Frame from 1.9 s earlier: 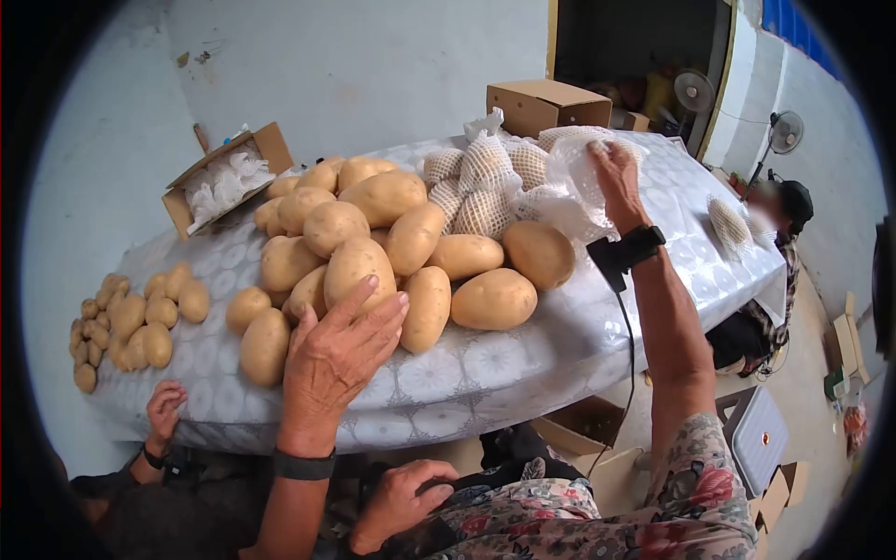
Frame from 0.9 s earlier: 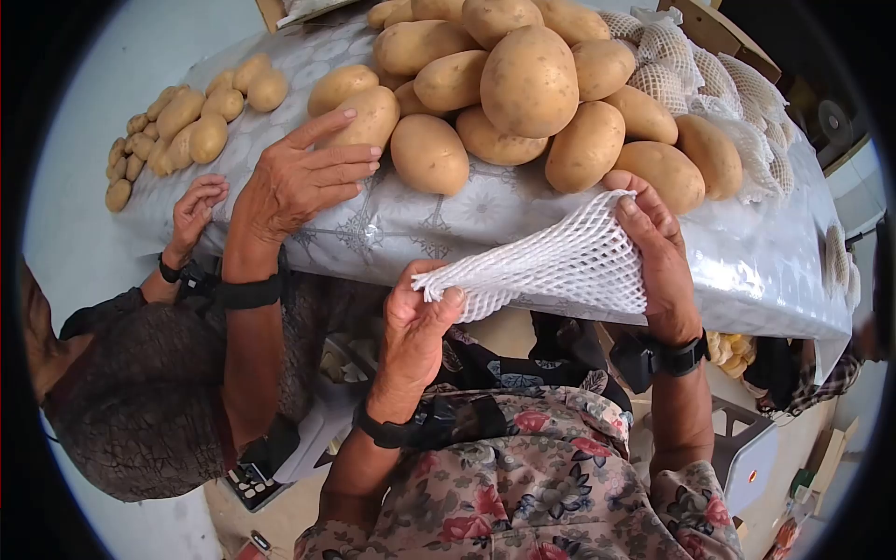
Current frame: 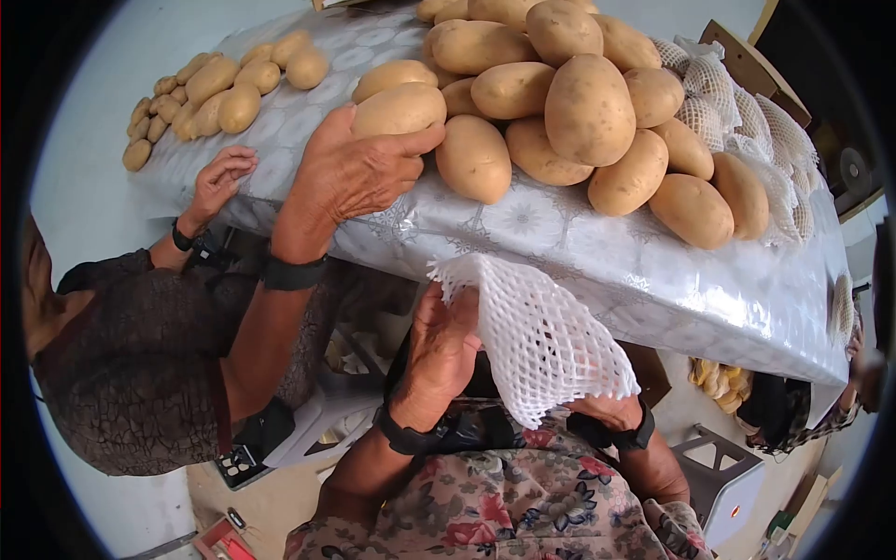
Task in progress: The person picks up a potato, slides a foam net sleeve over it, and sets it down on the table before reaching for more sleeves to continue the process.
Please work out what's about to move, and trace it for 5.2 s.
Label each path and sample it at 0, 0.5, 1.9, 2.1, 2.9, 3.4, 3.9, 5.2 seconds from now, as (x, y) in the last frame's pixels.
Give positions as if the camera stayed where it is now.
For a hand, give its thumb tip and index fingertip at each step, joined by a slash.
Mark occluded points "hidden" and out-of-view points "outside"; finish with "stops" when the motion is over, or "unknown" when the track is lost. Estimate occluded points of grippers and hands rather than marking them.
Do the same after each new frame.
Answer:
white foam net sleeve: (543, 336) (561, 308) (474, 314) (489, 318) (483, 292) (497, 289) (485, 275) (466, 316)
large oval potato: (589, 109) (589, 109) (589, 109) (589, 109) (589, 109) (601, 103) (612, 95) (516, 393)
left hand: (476, 297)/(481, 274) (497, 346)/(497, 306) (477, 310)/(481, 291) (482, 307)/(482, 289) (459, 288)/(467, 262) (473, 274)/(487, 255) (465, 263)/(475, 241) (491, 334)/(481, 333)
right hand: (529, 375)/(539, 294) (577, 291)/(558, 278) (504, 335)/(504, 304) (513, 304)/(502, 295) (572, 176)/(610, 84) (594, 135)/(626, 64) (655, 94)/(659, 58) (528, 373)/(498, 342)

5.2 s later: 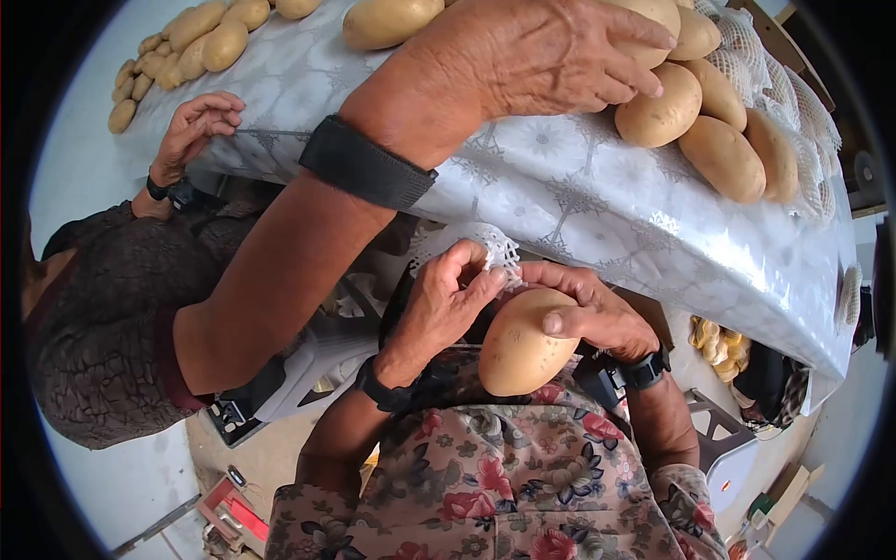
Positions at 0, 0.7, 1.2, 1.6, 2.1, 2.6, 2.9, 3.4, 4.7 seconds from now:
white foam net sleeve: (473, 249) (452, 256) (479, 262) (500, 245) (484, 193) (481, 198) (566, 185) (622, 198) (557, 199)
large oval potato: (528, 340) (534, 327) (542, 293) (536, 248) (543, 212) (488, 201) (543, 190) (618, 206) (557, 210)
left hand: (502, 271)/(489, 270) (475, 297)/(468, 285) (469, 330)/(465, 317) (538, 345)/(539, 331) (466, 214)/(537, 187) (502, 276)/(473, 168) (538, 269)/(500, 153) (465, 243)/(455, 195) (611, 342)/(513, 152)
right hand: (546, 317)/(510, 280) (573, 291)/(527, 265) (557, 302)/(564, 245) (603, 233)/(566, 206) (610, 249)/(605, 158) (575, 234)/(581, 210) (552, 283)/(564, 182) (651, 253)/(626, 171) (641, 262)/(588, 170)

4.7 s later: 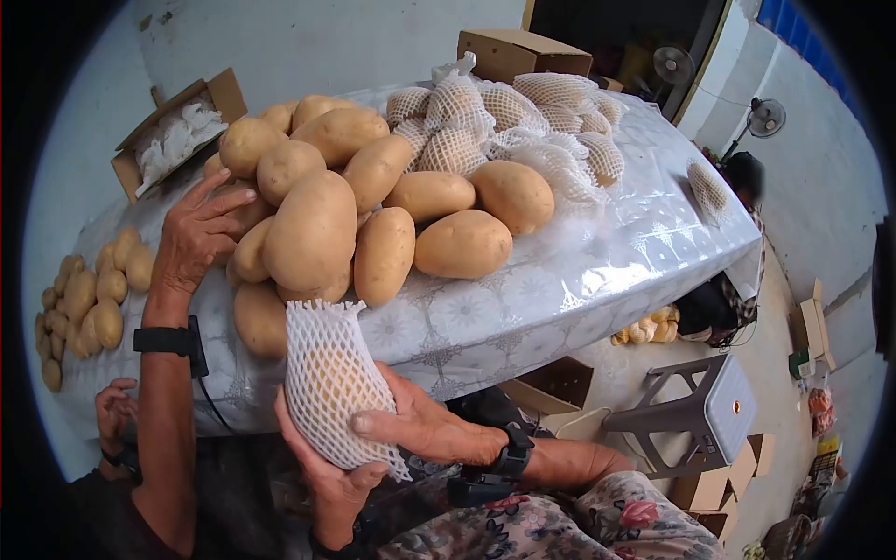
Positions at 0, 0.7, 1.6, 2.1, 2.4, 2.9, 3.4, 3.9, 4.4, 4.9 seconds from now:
white foam net sleeve: (337, 389) (414, 294) (657, 172) (636, 177) stops
large oval potato: (339, 398) (416, 301) (658, 175) (638, 180) stops
white foam net sleeve: hidden hidden hidden hidden hidden hidden (589, 106) (523, 189) (568, 212) (566, 244)
large plump potato: (311, 232) (311, 232) (293, 337) stops
left hand: (395, 470)/(281, 390) (384, 398)/(349, 377) (320, 371)/(253, 336) (329, 369)/(251, 339) (328, 368)/(252, 338) (324, 372)/(251, 338) (321, 380)/(250, 339) (312, 386)/(254, 348) (306, 388)/(257, 353) (301, 388)/(253, 353)
right hand: (356, 427)/(338, 363) (430, 332)/(430, 269) (671, 172)/(672, 161) (655, 166)/(661, 174) (640, 175)/(653, 169) (627, 154)/(627, 152) (613, 91)/(614, 99) (541, 168)/(535, 146) (561, 194)/(557, 185) (570, 194)/(569, 174)

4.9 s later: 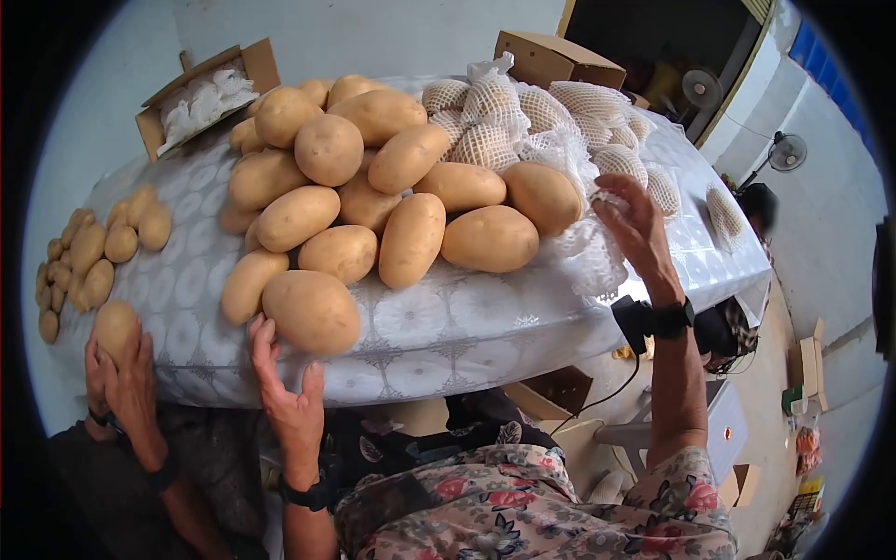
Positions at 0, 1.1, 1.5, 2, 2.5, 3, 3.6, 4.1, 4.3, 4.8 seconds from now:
white foam net sleeve: (591, 249) (591, 251) (365, 427) (377, 411) (380, 404) (366, 410) (380, 437) (377, 450) (367, 455) (389, 425)
left hand: (313, 362)/(268, 321) (295, 366)/(256, 331) (365, 438)/(343, 401) (352, 443)/(341, 396) (378, 428)/(354, 402) (379, 437)/(360, 415) (359, 426)/(344, 395) (330, 415)/(329, 404) (343, 418)/(341, 407) (368, 439)/(361, 424)
right hand: (600, 202)/(600, 183) (604, 190)/(592, 187) (363, 388)/(356, 364) (393, 393)/(385, 365) (397, 402)/(397, 390) (379, 419)/(375, 381) (392, 419)/(390, 411) (410, 390)/(422, 355) (385, 475)/(385, 422) (414, 392)/(404, 373)

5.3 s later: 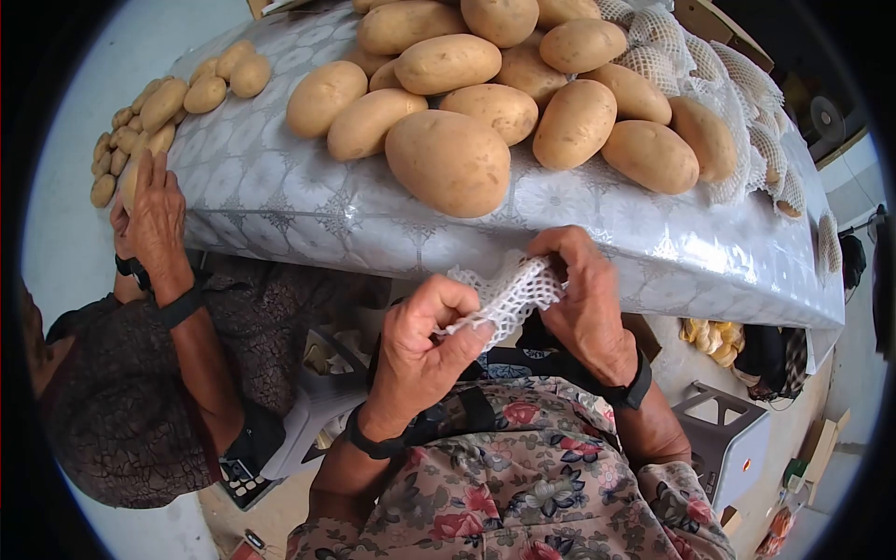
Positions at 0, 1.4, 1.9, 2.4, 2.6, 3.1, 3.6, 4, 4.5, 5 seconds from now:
white foam net sleeve: (504, 300) (500, 311) (525, 306) (486, 306) (443, 265) (431, 274) (423, 240) (399, 190) (454, 163) (438, 201)
large plump potato: (448, 164) (448, 164) (448, 164) (448, 164) (448, 164) (416, 166) (511, 282) (457, 240) (477, 173) (439, 200)
left hand: (488, 321)/(468, 313) (448, 285)/(453, 276) (504, 337)/(488, 312) (428, 285)/(432, 264) (390, 259)/(397, 236) (379, 237)/(385, 219) (404, 222)/(405, 204) (395, 199)/(386, 184) (431, 259)/(441, 245) (441, 282)/(444, 193)
right hand: (543, 286)/(538, 254) (541, 335)/(533, 303) (567, 247)/(544, 240) (558, 272)/(542, 263) (476, 186)/(502, 100) (408, 210)/(416, 118) (546, 268)/(518, 139) (459, 228)/(454, 180) (482, 178)/(519, 117) (518, 218)/(530, 198)

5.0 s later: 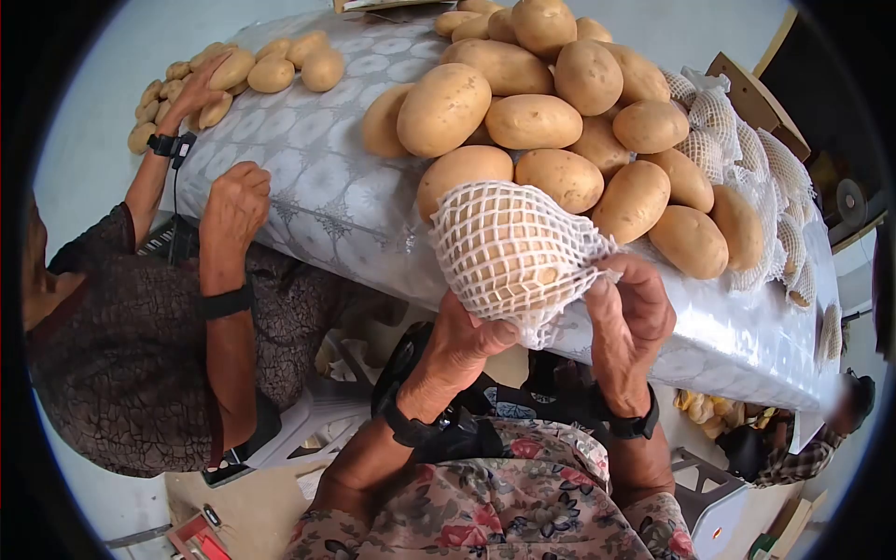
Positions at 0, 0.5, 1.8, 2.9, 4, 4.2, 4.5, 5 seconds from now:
white foam net sleeve: (515, 256) (533, 314) (568, 384) (570, 345) (581, 349) (546, 371) (545, 385) (534, 389)
large plump potato: (510, 252) (528, 281) (572, 355) (576, 343) (586, 346) (552, 365) (546, 377) (536, 382)
left hand: (516, 335)/(513, 246) (522, 359)/(520, 267) (529, 366)/(534, 349) (532, 392)/(509, 334) (512, 398)/(496, 385) (489, 347)/(484, 308) (491, 332)/(488, 322) (500, 315)/(490, 295)
right hand: (581, 287)/(593, 271) (631, 333)/(641, 261) (642, 354)/(557, 323) (636, 320)/(568, 304) (655, 319)/(590, 295) (624, 329)/(559, 318) (603, 330)/(547, 332) (582, 345)/(526, 338)

